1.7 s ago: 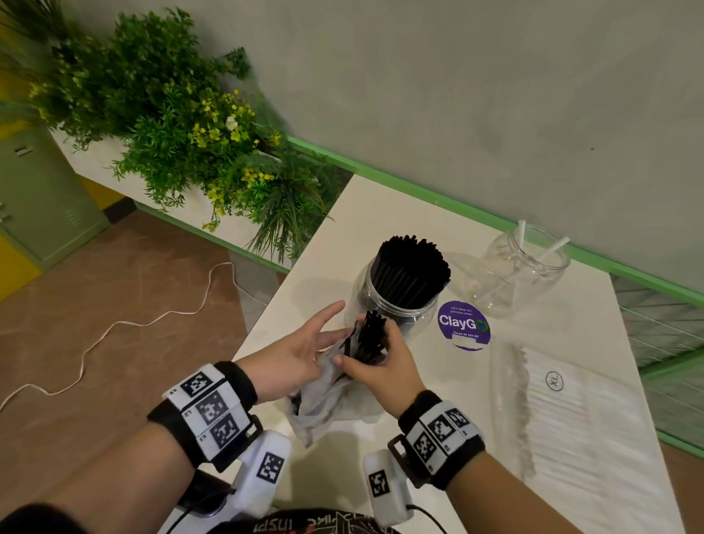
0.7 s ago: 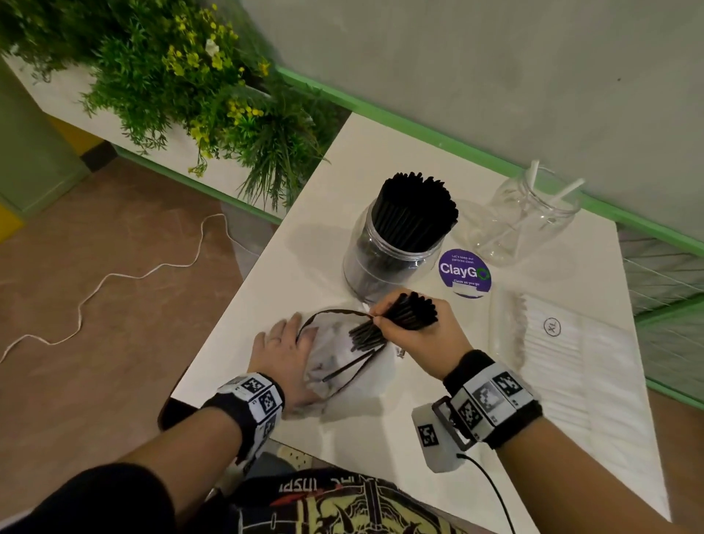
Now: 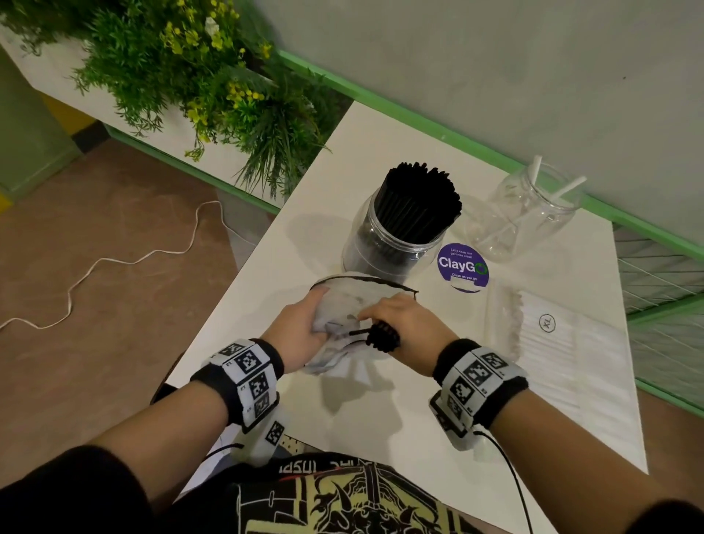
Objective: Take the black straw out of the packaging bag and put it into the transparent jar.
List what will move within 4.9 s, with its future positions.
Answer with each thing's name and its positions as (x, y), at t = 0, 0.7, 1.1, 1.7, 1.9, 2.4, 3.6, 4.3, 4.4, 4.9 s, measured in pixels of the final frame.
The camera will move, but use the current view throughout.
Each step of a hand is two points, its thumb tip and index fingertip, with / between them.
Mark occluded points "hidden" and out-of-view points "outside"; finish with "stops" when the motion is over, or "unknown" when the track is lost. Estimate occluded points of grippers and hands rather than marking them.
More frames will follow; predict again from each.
bundle of black straws: (380, 336) (373, 309) (401, 272) (382, 297) (410, 262) (513, 145) (525, 146) (513, 153) (495, 156) (461, 166)
crumpled plastic bag with black rim: (347, 319) (345, 296) (343, 303) (347, 322) (353, 325) (399, 314) stops
left hand: (326, 328)/(329, 286) (336, 309)/(338, 262) (320, 317)/(316, 268) (344, 358)/(337, 288) (342, 356)/(334, 285) (352, 278)/(353, 248) (387, 241)/(394, 219) (399, 239)/(404, 228) (393, 245)/(401, 230) (406, 216)/(403, 198)
right hand: (376, 342)/(359, 319) (360, 319)/(357, 306) (392, 254)/(391, 255) (369, 282)/(365, 281) (403, 238)/(403, 235) (519, 102)/(537, 93) (531, 102)/(539, 96) (519, 112)/(530, 104) (500, 117)/(509, 111) (450, 135)/(455, 131)

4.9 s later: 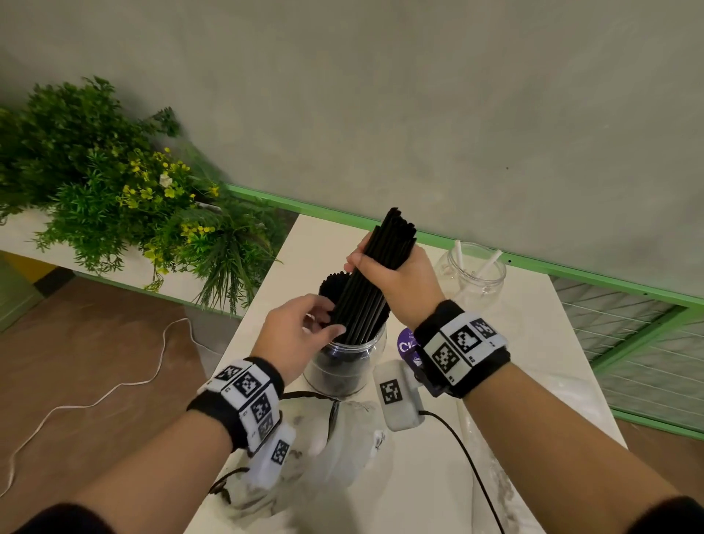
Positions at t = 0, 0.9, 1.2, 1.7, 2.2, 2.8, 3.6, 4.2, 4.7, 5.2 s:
bundle of black straws: (372, 281) (367, 299) (362, 302) (359, 304) hidden hidden hidden hidden hidden hidden
left hand: (341, 326)/(335, 312) (340, 309)/(340, 291) (350, 307)/(348, 284) (349, 297)/(358, 260) (331, 324)/(338, 301) (321, 353)/(306, 295) (360, 336)/(347, 282) (351, 323)/(338, 279) (205, 386)/(198, 351) unknown
right hand: (356, 258)/(360, 254) (360, 282)/(367, 272) (352, 282)/(360, 275) (359, 289)/(373, 236) (366, 289)/(356, 275) (351, 318)/(334, 288) (358, 339)/(378, 271) (340, 333)/(372, 271) (314, 317)/(325, 267) unknown

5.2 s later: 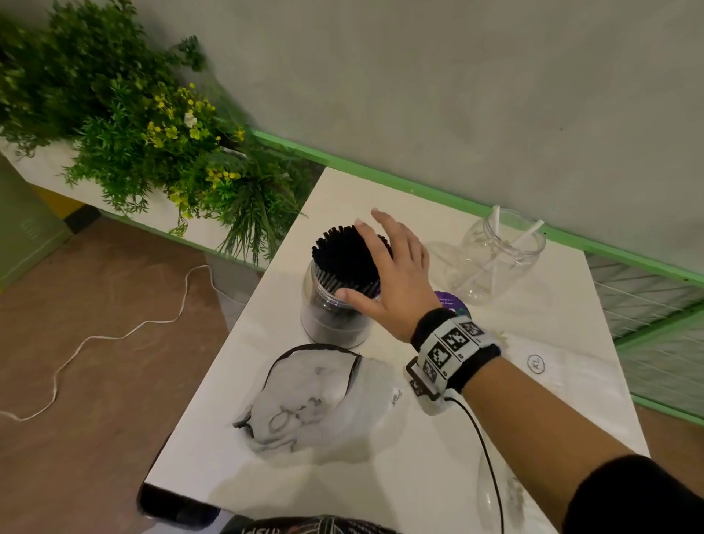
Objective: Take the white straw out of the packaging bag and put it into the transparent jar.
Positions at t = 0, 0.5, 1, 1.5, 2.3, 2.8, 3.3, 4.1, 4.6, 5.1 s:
nearly empty transparent jar: (498, 254) (498, 254) (498, 254) hidden hidden (442, 335) (442, 335) (442, 335) (451, 332) (461, 329)
single white straw: (520, 239) (520, 239) (520, 239) (520, 239) (520, 239) hidden hidden hidden (472, 299) (472, 299)
single white straw: (495, 226) (495, 226) (495, 226) (495, 226) (495, 226) (495, 226) hidden hidden (463, 296) (463, 296)

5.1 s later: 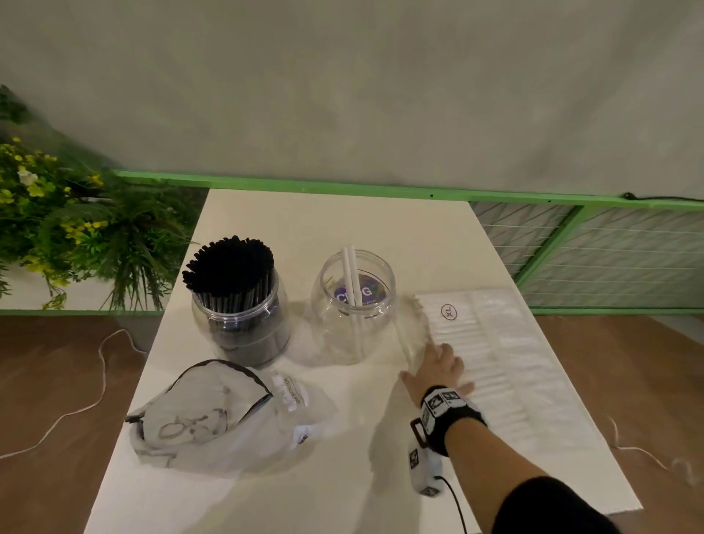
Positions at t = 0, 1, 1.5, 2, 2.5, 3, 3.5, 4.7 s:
clear bag of white straws: (500, 369) (506, 359) (511, 352) (498, 347) (480, 344) (486, 333) (471, 332) (495, 287)

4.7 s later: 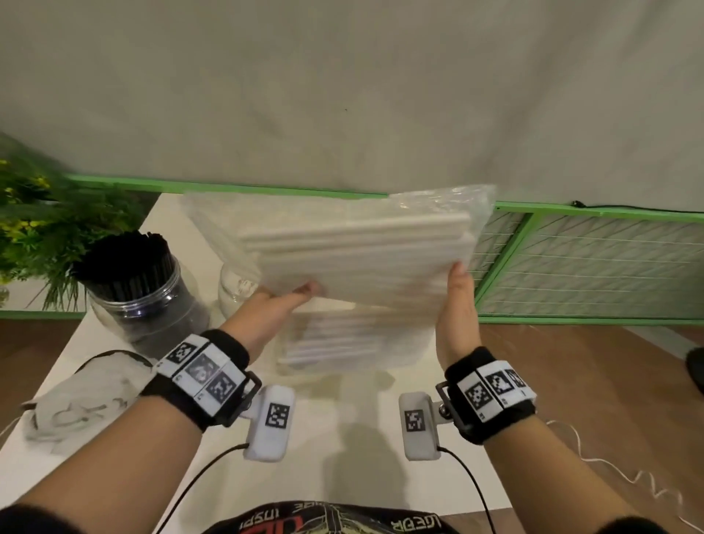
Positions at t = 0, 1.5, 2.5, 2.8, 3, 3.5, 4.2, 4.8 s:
clear bag of white straws: (357, 275) (358, 297) (359, 313) (363, 316) (365, 318) (357, 312) (219, 298) (98, 335)
left hand: (319, 280)/(310, 266) (293, 289)/(297, 284) (276, 292)/(279, 293) (282, 283)/(288, 284) (285, 287)/(290, 288) (330, 284)/(319, 291) (198, 336)/(193, 284) (57, 371)/(52, 336)
right hand: (460, 259)/(455, 250) (460, 247)/(440, 268) (460, 260)/(449, 265) (465, 268)/(450, 272) (471, 273)/(457, 272) (336, 347)/(343, 245) (271, 269)/(264, 269) (155, 331)/(157, 320)

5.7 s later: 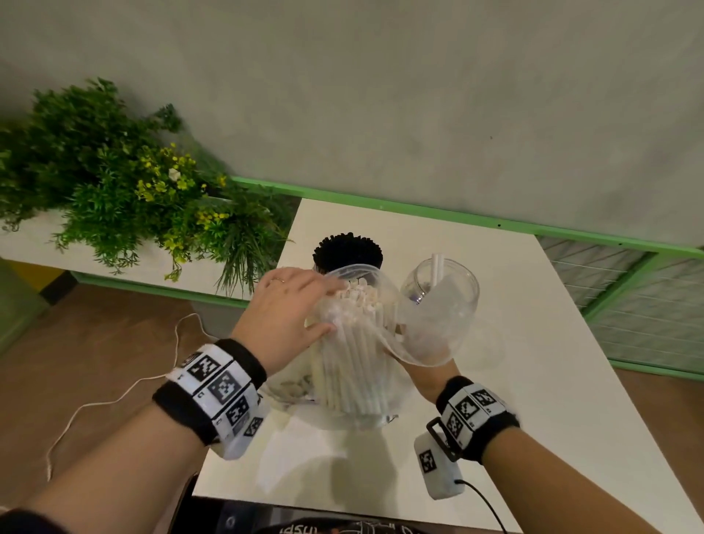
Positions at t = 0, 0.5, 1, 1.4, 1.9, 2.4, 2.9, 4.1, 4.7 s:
clear bag of white straws: (357, 344) (364, 345) (365, 352) (361, 359) (356, 359) (362, 352) (363, 356) (358, 350) (359, 346)
left hand: (337, 326)/(345, 287) (349, 346)/(343, 345) (377, 364)/(393, 278) (385, 344)/(370, 292) (374, 351)/(367, 294) (381, 347)/(377, 291) (366, 293)/(362, 313) (331, 310)/(332, 323) (316, 329)/(331, 321)

